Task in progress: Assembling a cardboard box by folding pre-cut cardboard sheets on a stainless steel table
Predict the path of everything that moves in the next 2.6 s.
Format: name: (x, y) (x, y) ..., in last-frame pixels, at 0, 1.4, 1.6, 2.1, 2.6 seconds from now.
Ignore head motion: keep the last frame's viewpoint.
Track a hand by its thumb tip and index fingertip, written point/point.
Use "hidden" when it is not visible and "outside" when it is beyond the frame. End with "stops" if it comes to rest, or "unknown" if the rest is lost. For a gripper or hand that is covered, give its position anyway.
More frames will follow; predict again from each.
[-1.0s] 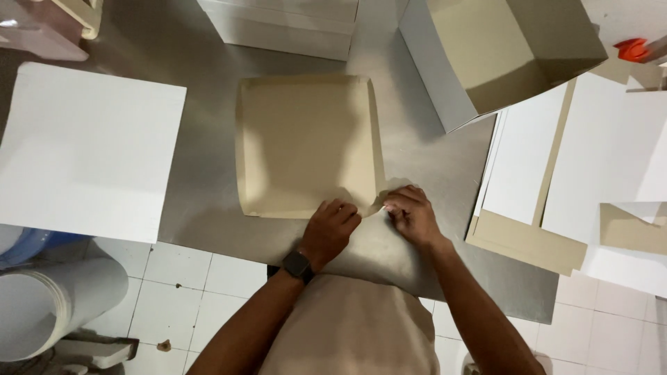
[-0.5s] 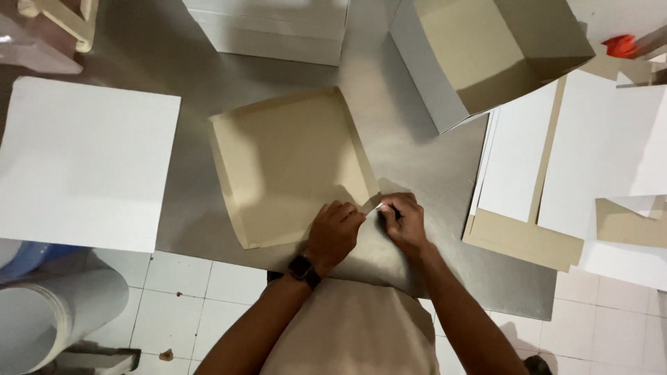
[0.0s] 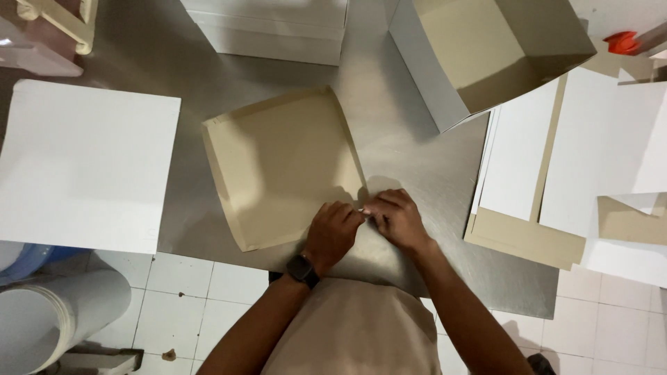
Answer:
shallow brown cardboard box lid: (286, 168) (277, 174) (278, 173) (277, 178) (275, 187)
left hand: (365, 219)/(360, 220) (348, 211)/(355, 208) (352, 210)/(354, 209) (349, 216)/(351, 216) (350, 221)/(348, 225)
right hand: (367, 207)/(366, 211) (362, 217)/(364, 226) (365, 211)/(365, 222) (359, 216)/(357, 224) (362, 222)/(361, 230)

